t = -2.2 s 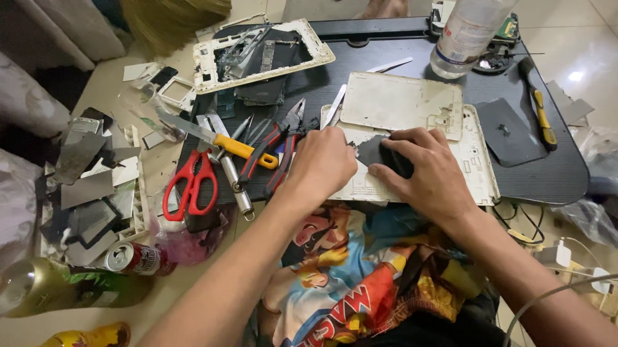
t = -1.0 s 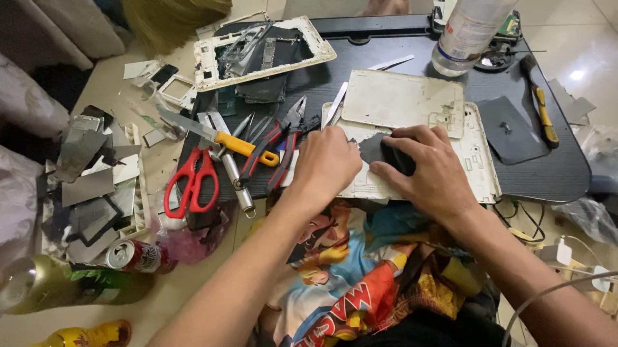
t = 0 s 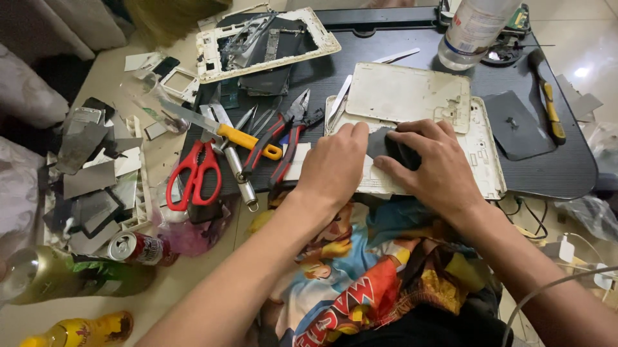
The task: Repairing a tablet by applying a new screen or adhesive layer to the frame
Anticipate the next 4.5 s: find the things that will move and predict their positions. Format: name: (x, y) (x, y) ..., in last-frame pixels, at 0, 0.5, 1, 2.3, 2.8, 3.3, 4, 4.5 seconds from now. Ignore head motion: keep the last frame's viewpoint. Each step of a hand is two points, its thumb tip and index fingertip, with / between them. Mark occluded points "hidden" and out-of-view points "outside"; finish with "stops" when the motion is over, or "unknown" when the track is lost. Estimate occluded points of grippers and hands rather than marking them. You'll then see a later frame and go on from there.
left hand: (350, 146)/(355, 142) (350, 137)/(342, 142) (354, 146)/(352, 145) (349, 153)/(354, 145) (351, 141)/(349, 152) (352, 152)/(353, 143) (351, 144)/(344, 154) (358, 140)/(352, 149)

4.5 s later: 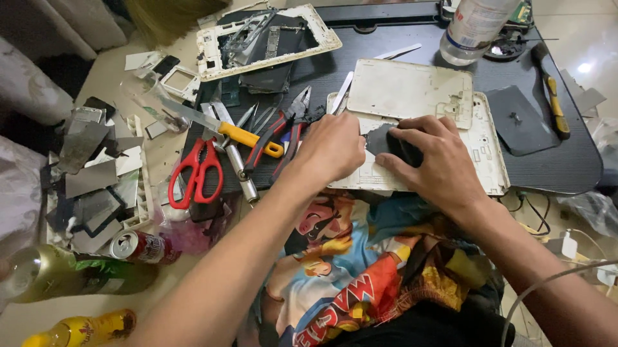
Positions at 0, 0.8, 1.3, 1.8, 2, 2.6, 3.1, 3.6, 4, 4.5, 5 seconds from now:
left hand: (358, 137)/(352, 146) (351, 142)/(353, 141) (354, 137)/(348, 148) (348, 149)/(353, 138) (344, 150)/(354, 140) (354, 140)/(346, 149) (353, 144)/(352, 148) (350, 141)/(361, 143) (355, 141)/(345, 149) (359, 142)/(350, 147) (360, 152)/(359, 146)

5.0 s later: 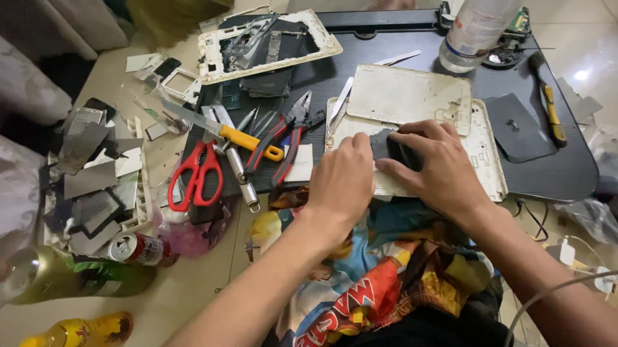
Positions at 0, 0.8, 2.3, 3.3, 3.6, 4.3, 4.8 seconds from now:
left hand: (360, 157)/(359, 151) (349, 144)/(343, 153) (354, 143)/(350, 154) (350, 144)/(344, 154) (353, 145)/(346, 152) (353, 150)/(346, 151) (356, 145)/(351, 152)

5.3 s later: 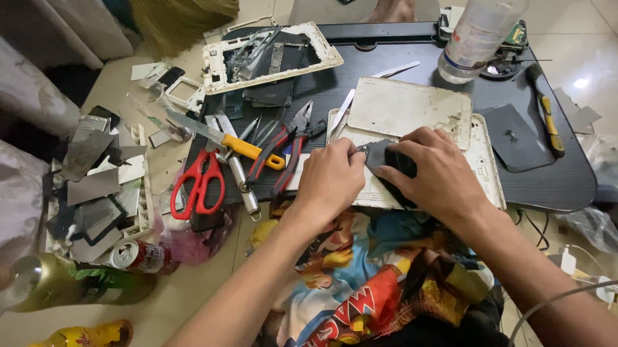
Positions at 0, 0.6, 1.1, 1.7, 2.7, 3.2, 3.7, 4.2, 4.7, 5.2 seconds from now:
right hand: (382, 169)/(389, 148) (380, 169)/(389, 149) (380, 168)/(391, 138) (381, 159)/(385, 153) (517, 125)/(518, 119) (379, 175)/(397, 141) (380, 176)/(395, 143) (381, 154)/(382, 153) (382, 156)/(388, 159) (497, 117)/(502, 125)

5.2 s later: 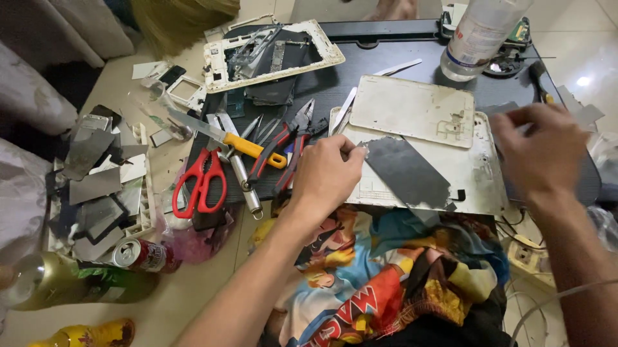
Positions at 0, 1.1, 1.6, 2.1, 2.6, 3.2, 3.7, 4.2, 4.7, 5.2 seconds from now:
left hand: (360, 151)/(356, 164) (357, 149)/(347, 156) (359, 150)/(350, 158) (356, 150)/(350, 156) (359, 152)/(351, 165) (352, 155)/(352, 159) (358, 155)/(352, 159) (360, 154)/(352, 161) (344, 161)/(350, 160) (359, 155)/(354, 163)
right hand: (500, 115)/(505, 123) (380, 171)/(400, 140) stops

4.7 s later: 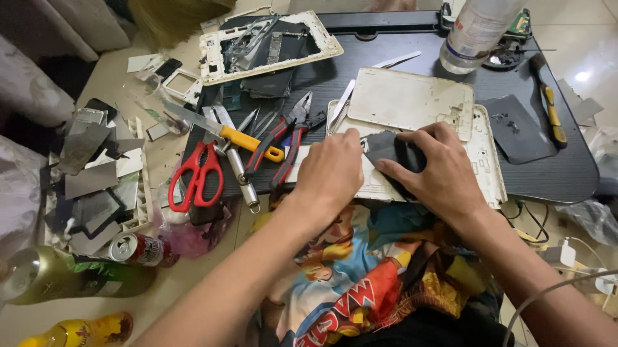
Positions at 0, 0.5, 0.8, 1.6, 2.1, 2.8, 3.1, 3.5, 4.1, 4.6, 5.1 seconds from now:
left hand: (342, 155)/(349, 153) (357, 148)/(352, 157) (352, 152)/(354, 160) (356, 150)/(355, 157) (357, 156)/(361, 151) (349, 148)/(345, 158) (353, 152)/(351, 157) (357, 156)/(355, 151) (349, 146)/(350, 155) (351, 147)/(352, 155) (356, 147)/(352, 151)
right hand: (381, 165)/(399, 138) (381, 165)/(399, 137) (381, 166)/(400, 137) (386, 160)/(400, 137) (392, 155)/(398, 137) stops

